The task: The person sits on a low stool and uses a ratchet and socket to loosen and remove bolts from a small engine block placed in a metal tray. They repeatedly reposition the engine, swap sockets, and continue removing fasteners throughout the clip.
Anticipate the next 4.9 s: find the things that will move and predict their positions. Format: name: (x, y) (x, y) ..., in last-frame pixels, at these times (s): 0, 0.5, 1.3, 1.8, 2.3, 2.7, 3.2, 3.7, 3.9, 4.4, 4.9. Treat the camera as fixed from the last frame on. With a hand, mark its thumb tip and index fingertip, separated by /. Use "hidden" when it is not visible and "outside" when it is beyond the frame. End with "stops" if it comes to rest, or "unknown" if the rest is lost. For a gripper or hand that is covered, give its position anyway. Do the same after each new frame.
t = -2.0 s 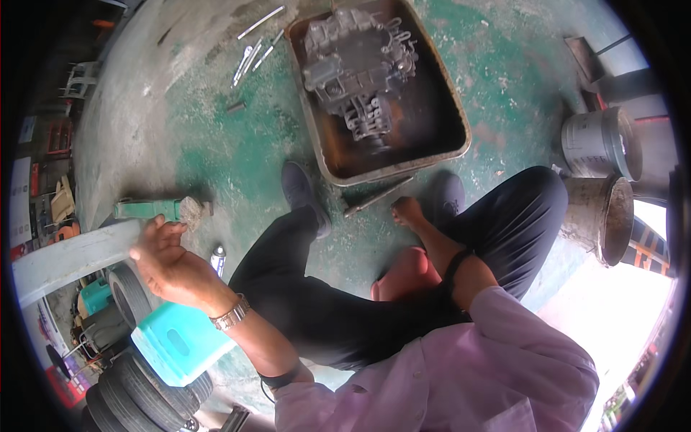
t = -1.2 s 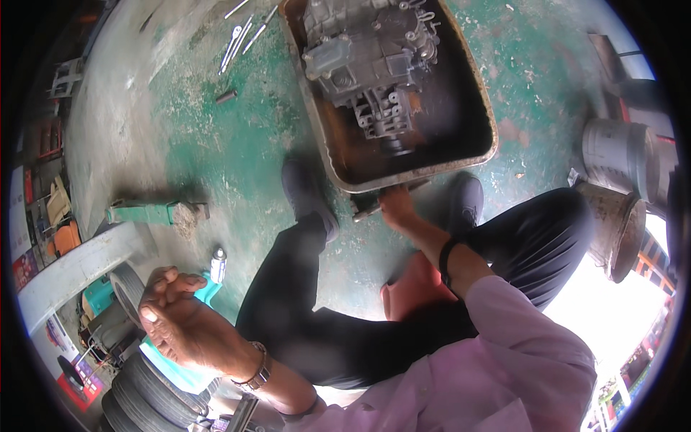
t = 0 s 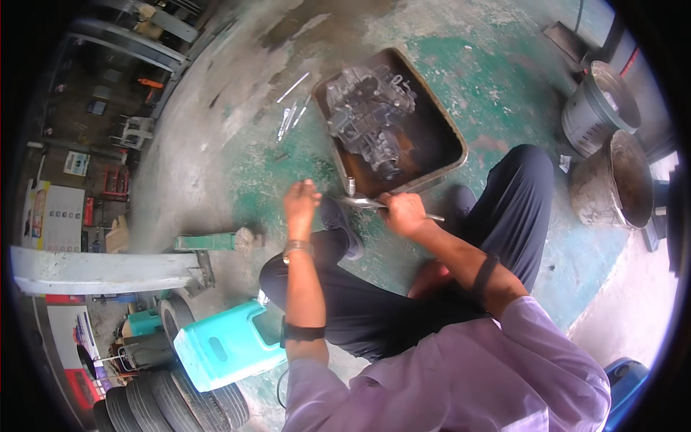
long metal ratchet wrench with socket: (393, 208) (376, 227) (382, 229) (381, 230) (382, 230) (385, 230) (417, 223) (434, 241) stops
left hand: (308, 179)/(312, 183) (346, 200)/(342, 203) (353, 208)/(347, 216) (355, 210)/(351, 218) (354, 212)/(350, 218) (358, 212)/(354, 216) (395, 208)/(394, 208) (407, 214)/(408, 212) (407, 214)/(409, 212) (397, 188)/(392, 196) (410, 177)/(384, 185)
right hand: (384, 212)/(385, 205) (370, 230)/(372, 223) (375, 236)/(378, 226) (371, 236)/(374, 226) (371, 237)/(373, 227) (373, 238)/(376, 227) (400, 228)/(405, 223) (412, 230)/(417, 230) (411, 231)/(414, 231) (406, 237)/(414, 233) (407, 236)/(413, 236)

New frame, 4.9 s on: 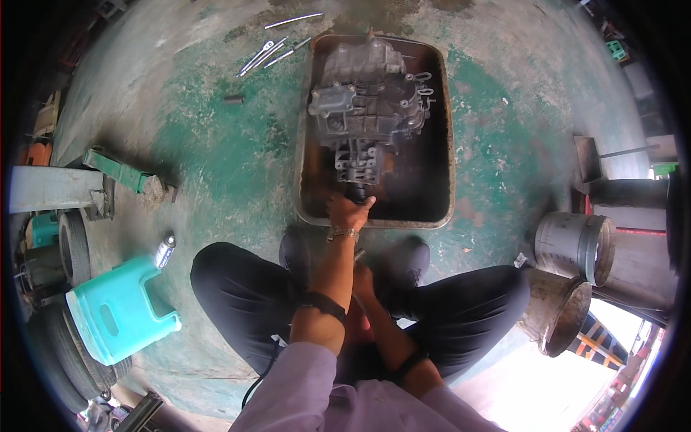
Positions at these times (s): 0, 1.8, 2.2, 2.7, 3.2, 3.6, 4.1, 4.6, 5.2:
long metal ratchet wrench with socket: (360, 276) (356, 277) (356, 277) (357, 276) (359, 275) (360, 275) (362, 263) (369, 291) (369, 291)
left hand: (373, 203)/(338, 193) (372, 203)/(344, 190) (370, 204)/(358, 194) (378, 204)/(344, 196) (378, 206)/(345, 197) (365, 199)/(335, 190) (306, 75)/(292, 80) (337, 185)/(335, 186) (343, 193)/(342, 197)
right hand: (341, 265)/(346, 264) (342, 268)/(346, 269) (340, 270)/(347, 270) (349, 277)/(351, 274) (346, 274)/(350, 272) (346, 269)/(354, 261) (352, 243)/(355, 241) (365, 209)/(375, 200) (362, 207)/(364, 207)

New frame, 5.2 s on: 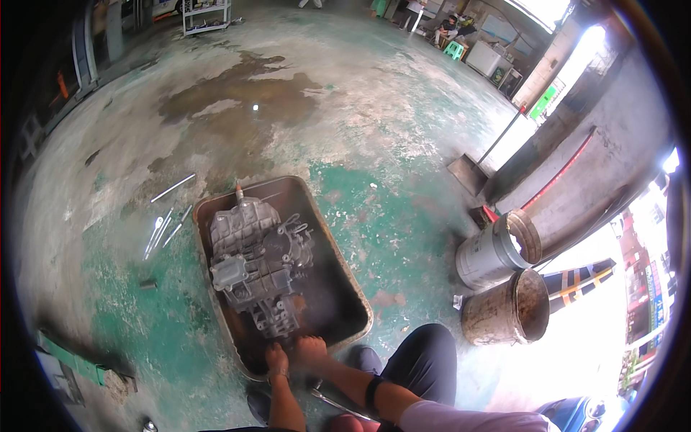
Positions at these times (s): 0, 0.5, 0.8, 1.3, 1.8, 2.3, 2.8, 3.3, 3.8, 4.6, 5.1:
long metal ratchet wrench with socket: (341, 407) (341, 407) (341, 407) (341, 407) (341, 407) (341, 407) (341, 407) (347, 403) (338, 402) (347, 389) (319, 337)
left hand: (276, 341)/(277, 344) (277, 345)/(278, 346) (281, 346)/(280, 346) (281, 345)/(281, 348) (282, 347)/(281, 349) (279, 346)/(279, 349) (276, 342)/(277, 347) (266, 347)/(260, 351) (266, 354)/(263, 356) (218, 328)/(222, 332) (286, 312)/(289, 312)
right hand: (298, 346)/(299, 345) (298, 347)/(299, 344) (296, 350)/(301, 344) (302, 347)/(303, 343) (297, 349)/(302, 343) (300, 349)/(301, 342) (300, 348)/(300, 339) (342, 401)/(341, 399) (333, 402)/(333, 400) (334, 358)/(330, 343) (332, 328)/(326, 319)

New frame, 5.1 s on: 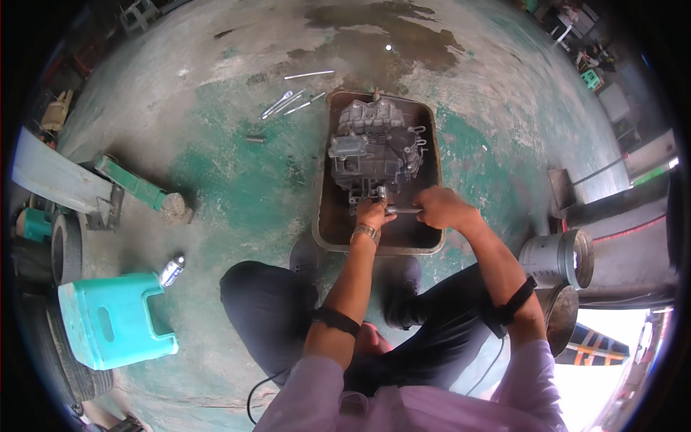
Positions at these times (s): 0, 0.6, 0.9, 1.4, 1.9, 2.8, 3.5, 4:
long metal ratchet wrench with socket: (415, 211) (406, 198) (407, 197) (401, 194) (399, 182) (405, 177) stops
left hand: (385, 194)/(385, 197) (383, 202)/(377, 205) (377, 201)/(374, 205) (374, 200)/(374, 206) (372, 196)/(373, 201) (377, 195)/(378, 197) (372, 196)/(374, 199) (362, 196)/(375, 203)
right hand: (422, 216)/(420, 208) (420, 201)/(422, 200) (417, 200)/(419, 198) (413, 197)/(413, 195) (420, 175)/(421, 171) (427, 164)/(427, 163) (423, 162)/(423, 163) (410, 154)/(410, 153)

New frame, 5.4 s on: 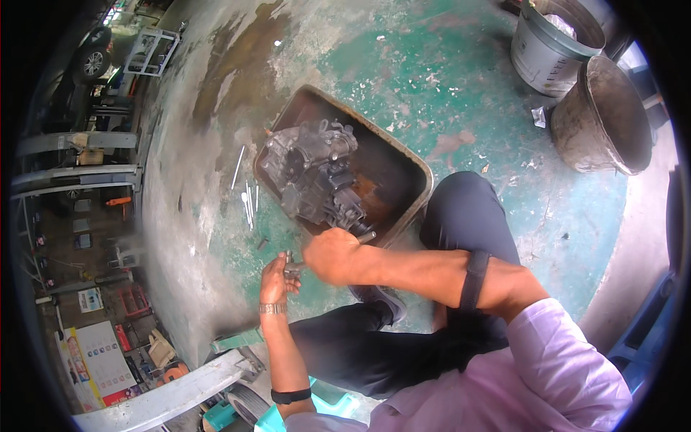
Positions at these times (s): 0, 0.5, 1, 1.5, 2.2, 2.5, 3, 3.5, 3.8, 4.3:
long metal ratchet wrench with socket: (327, 253) (318, 266) (334, 262) (333, 262) (333, 265) (332, 266) (335, 264) (371, 211) (397, 181) (387, 173)
left hand: (280, 253)/(291, 262) (282, 255)/(293, 260) (291, 256)/(301, 264) (289, 256)/(299, 268) (291, 260)/(298, 271) (290, 260)/(299, 270) (293, 256)/(300, 265) (331, 218)/(339, 218) (378, 193)/(379, 190) (379, 184)/(377, 179)
right hand: (327, 266)/(325, 263) (323, 270)/(323, 268) (321, 272)/(323, 269) (319, 271)/(321, 272) (318, 276)/(320, 274) (317, 279)/(317, 272) (320, 276)/(319, 272) (375, 215)/(377, 208) (395, 174)/(395, 173) (379, 165)/(386, 164)

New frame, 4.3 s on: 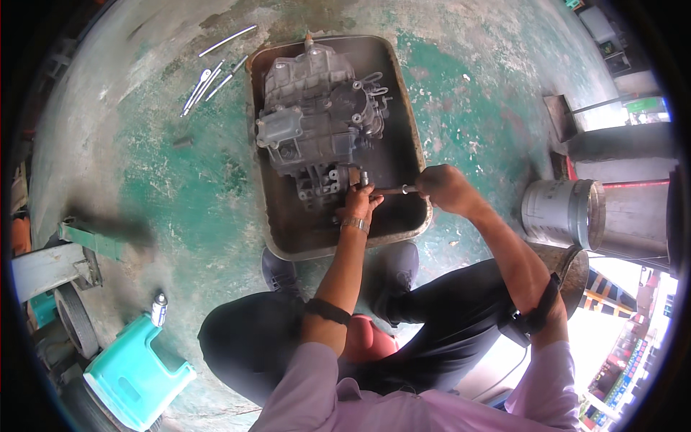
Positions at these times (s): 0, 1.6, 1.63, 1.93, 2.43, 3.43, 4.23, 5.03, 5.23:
long metal ratchet wrench with socket: (402, 190) (388, 187) (387, 187) (386, 190) (400, 186) (402, 186) (394, 182) (389, 181) (388, 183)
right hand: (424, 188)/(425, 191) (387, 187)/(385, 188) (389, 186)/(387, 187) (388, 197)/(382, 192) (423, 195)/(417, 188) (422, 175)/(427, 178) (395, 150)/(391, 153) (380, 157)/(380, 153) (382, 176)/(390, 170)

